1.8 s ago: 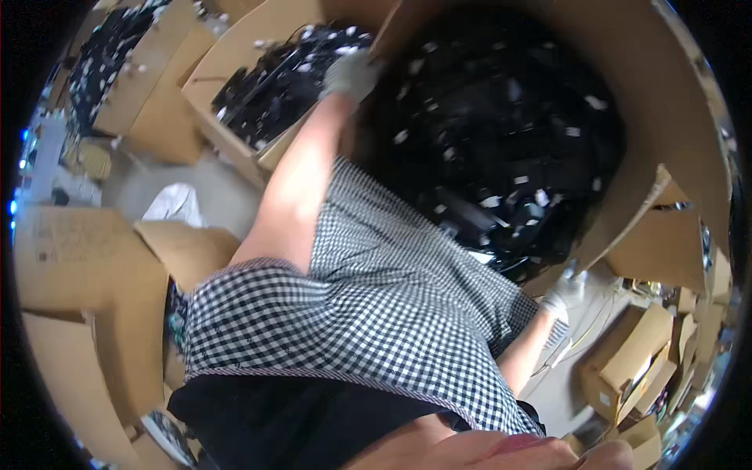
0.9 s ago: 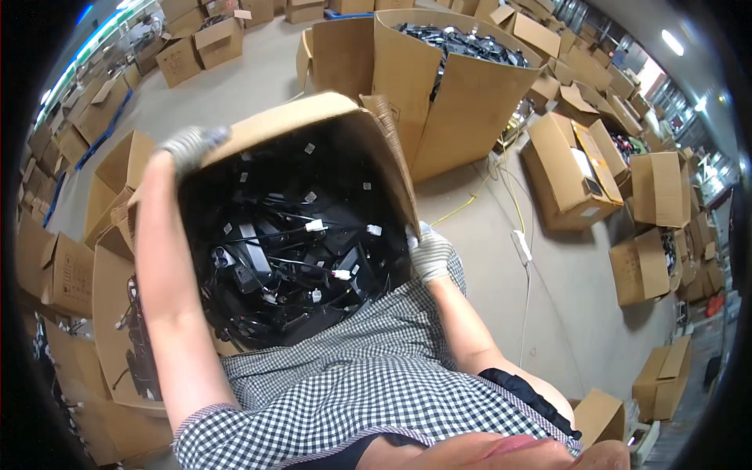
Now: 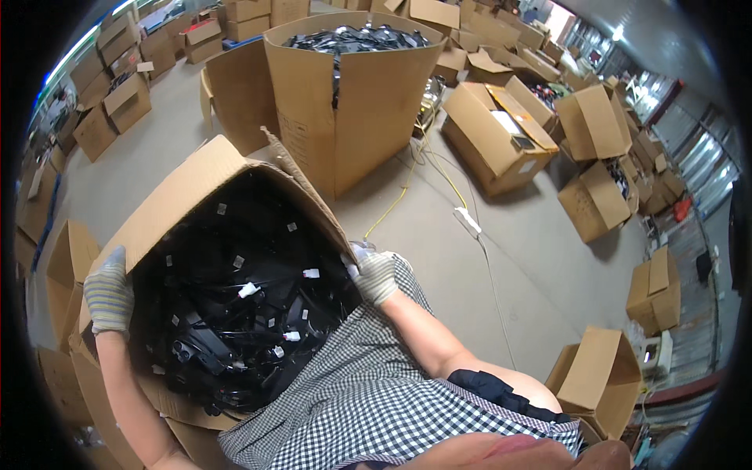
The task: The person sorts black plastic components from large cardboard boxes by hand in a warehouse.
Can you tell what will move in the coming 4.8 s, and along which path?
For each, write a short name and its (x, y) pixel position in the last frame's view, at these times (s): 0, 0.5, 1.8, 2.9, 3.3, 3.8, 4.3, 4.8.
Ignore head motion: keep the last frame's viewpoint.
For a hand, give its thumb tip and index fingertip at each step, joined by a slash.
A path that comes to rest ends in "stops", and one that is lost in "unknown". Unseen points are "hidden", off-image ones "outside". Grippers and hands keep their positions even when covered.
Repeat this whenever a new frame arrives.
large open cardboard box of black parts: (229, 282) (232, 290) (233, 279) (229, 269) (213, 276) (222, 293) stops
multicoloured test cable with white plug: hidden hidden hidden (389, 253) (402, 270) (399, 283) (355, 292) (309, 300)
left hand: (116, 274)/(116, 248) (114, 292)/(111, 266) (113, 413)/(70, 364) (136, 214)/(132, 185) (139, 234)/(126, 212) (316, 281)/(314, 271) (188, 271)/(194, 236) (209, 417)/(209, 387)
right hand: (345, 260)/(350, 252) (347, 253)/(347, 240) (349, 232)/(355, 217) (428, 268)/(425, 252) (451, 255)/(440, 257) (433, 250)/(421, 243) (296, 302)/(290, 305) (217, 311)/(221, 309)

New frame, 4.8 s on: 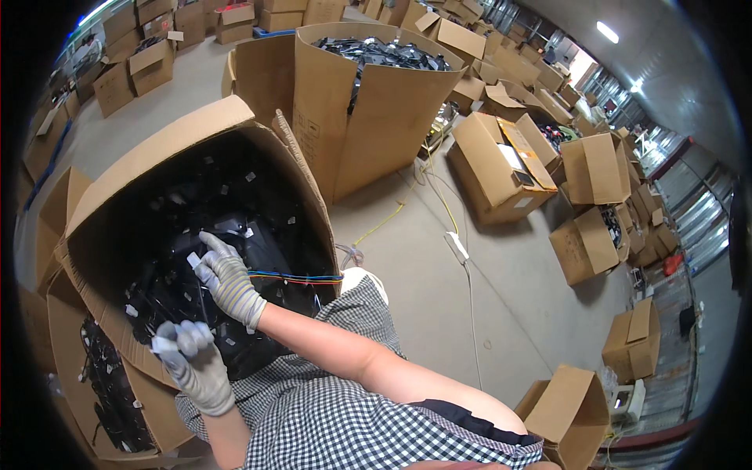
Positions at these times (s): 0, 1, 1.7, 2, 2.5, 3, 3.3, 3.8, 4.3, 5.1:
multicoloured test cable with white plug: (288, 277) hidden hidden hidden hidden (296, 317) (244, 285) (269, 325) (287, 361) (275, 333)
bunch of black display units with white connectors: hidden (178, 353) (151, 362) (155, 361) (158, 358) (150, 390) (152, 390) (174, 354) (179, 355) (184, 349)
left hand: (166, 358)/(174, 330) (237, 386)/(244, 369) (210, 381)/(223, 372) (232, 401)/(237, 388) (241, 391)/(242, 383) (215, 421)/(210, 405) (193, 425)/(204, 408) (250, 394)/(233, 369) (267, 377)/(251, 350) (273, 394)/(273, 379)
right hand: (199, 268)/(203, 268) (283, 293)/(280, 293) (229, 361)/(242, 369) (237, 389)/(242, 380) (236, 379)/(252, 378) (166, 334)/(175, 340) (167, 253)/(180, 243) (270, 389)/(267, 389) (278, 310)/(279, 322) (285, 364)/(274, 355)

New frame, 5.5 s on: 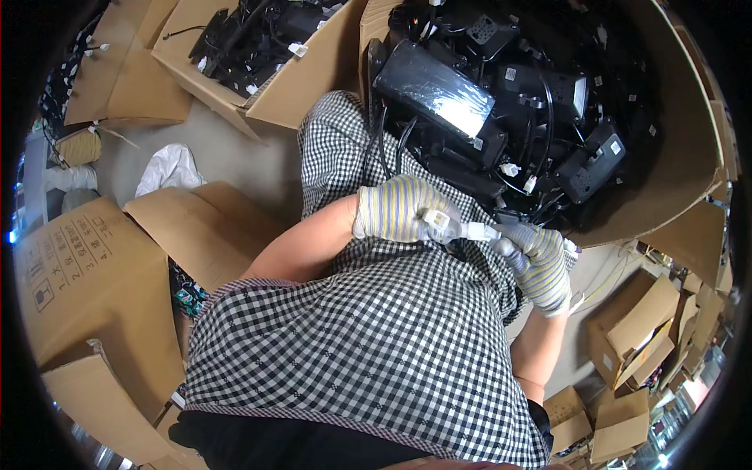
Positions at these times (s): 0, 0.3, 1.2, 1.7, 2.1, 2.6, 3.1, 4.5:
multicoloured test cable with white plug: (538, 229) (537, 224) (590, 214) (623, 208) (526, 219) (550, 245) (536, 236) (530, 203)
bunch of black display units with white connectors: (432, 94) (430, 93) (448, 93) (456, 96) (453, 94) (451, 102) (437, 96) (428, 87)
left hand: (442, 238)/(447, 232) (441, 230)/(447, 227) (456, 233)/(470, 218) (392, 162)/(414, 128) (372, 151)/(386, 89) (421, 172)/(428, 160) (440, 215)/(444, 205) (431, 208)/(449, 187)
right hand: (494, 243)/(496, 228) (487, 239)/(486, 229) (599, 131)/(590, 124) (560, 61)/(555, 44) (379, 160)/(385, 151) (459, 181)/(459, 181) (470, 238)/(471, 222) (574, 137)/(578, 124)

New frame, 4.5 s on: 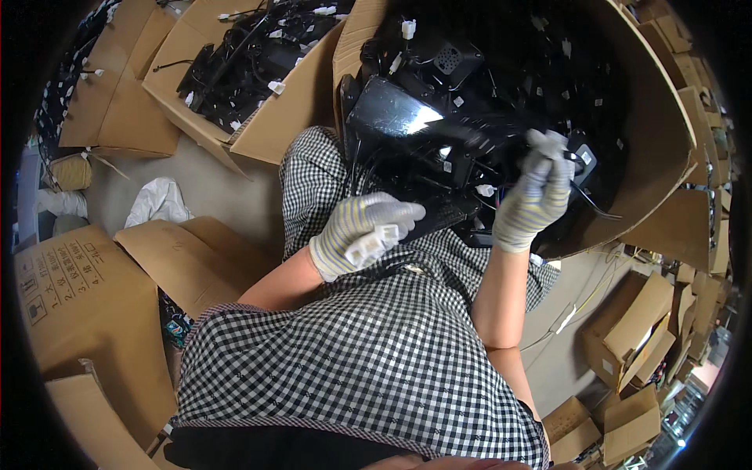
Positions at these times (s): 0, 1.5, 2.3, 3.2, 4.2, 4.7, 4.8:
multicoloured test cable with white plug: (499, 217) (523, 261) (481, 251) (458, 243) (517, 202) (480, 257) (478, 258)
bunch of black display units with white connectors: (397, 117) (409, 136) (407, 135) (225, 74) (222, 85) stops
bunch of black display units with white connectors: hidden hidden hidden hidden (495, 233) (464, 215) (469, 212)
left hand: (406, 232)/(421, 211) (414, 236)/(433, 219) (394, 250)/(406, 234) outside (478, 217)/(488, 192) (508, 144)/(504, 109) (524, 143)/(498, 87)
right hand: (537, 149)/(540, 136) (478, 253)/(459, 263) (479, 215)/(478, 215) (481, 189)/(468, 191) (564, 113)/(564, 120) (496, 202)/(503, 199) (491, 205)/(502, 199)

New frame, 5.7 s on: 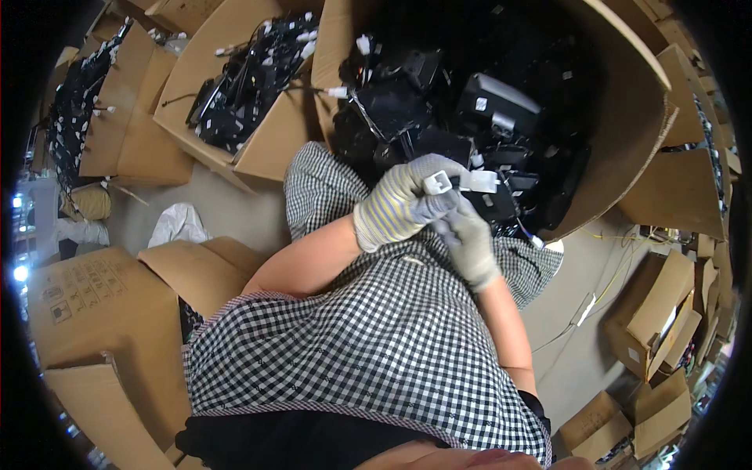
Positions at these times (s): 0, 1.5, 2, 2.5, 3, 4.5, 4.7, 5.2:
multicoloured test cable with white plug: (517, 223) (483, 189) (483, 175) (530, 172) (563, 171) (519, 201) (522, 204) (506, 215)
bunch of black display units with white connectors: (435, 150) (425, 154) (423, 150) (365, 209) (358, 224) (370, 214) (396, 234) (395, 218)
left hand: (456, 202)/(465, 175) (416, 227)/(427, 210) (413, 228)/(421, 201) (266, 185)/(320, 165) (299, 165)/(346, 158) (454, 214)/(459, 151) (444, 185)/(438, 123) (299, 157)/(301, 130)
right hand: (439, 220)/(436, 206) (445, 230)/(453, 223) (464, 213)/(467, 212) (523, 130)/(515, 123) (456, 161)/(470, 167) (409, 208)/(411, 190) (425, 206)/(433, 205) (386, 178)/(392, 174)

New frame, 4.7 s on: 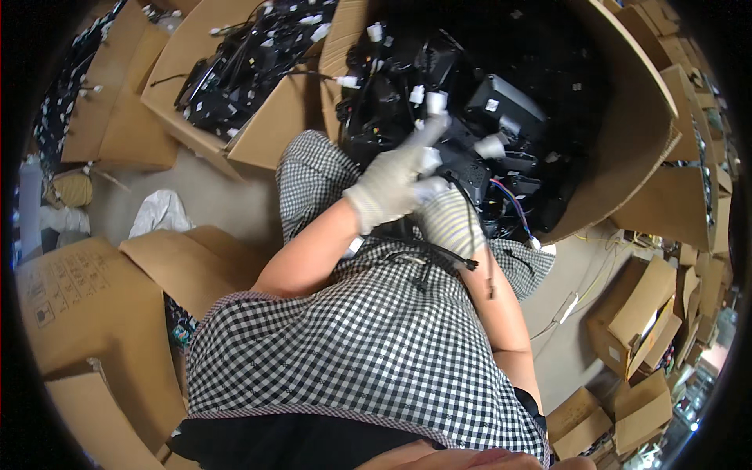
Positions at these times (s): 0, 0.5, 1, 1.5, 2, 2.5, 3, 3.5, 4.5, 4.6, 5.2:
multicoloured test cable with white plug: (512, 202) (495, 211) (524, 231) (518, 232) (480, 225) (466, 214) (488, 191) (515, 230) (470, 215) (468, 216) (461, 230)
bunch of black display units with white connectors: (388, 229) (387, 213) (385, 205) (391, 220) (388, 180) (379, 187) (377, 203) (419, 211) (406, 170) (405, 170) (397, 167)
left hand: (438, 181)/(433, 119) (294, 149)/(295, 121) (360, 148)/(374, 131) (386, 208)/(394, 192) (398, 237)/(395, 232) (372, 238)/(390, 222) (352, 195)/(358, 177) (418, 208)/(432, 180) (414, 211)/(419, 194) (416, 214)/(417, 195) (411, 211)/(412, 205)
right hand: (415, 201)/(423, 200) (376, 172)/(382, 168) (435, 178)/(425, 188) (425, 227)/(427, 220) (406, 244)/(410, 241) (425, 122)/(420, 118) (397, 81)/(395, 88) (415, 216)/(425, 208) (453, 216)/(458, 206) (454, 220)/(454, 201) (442, 232)/(438, 211)

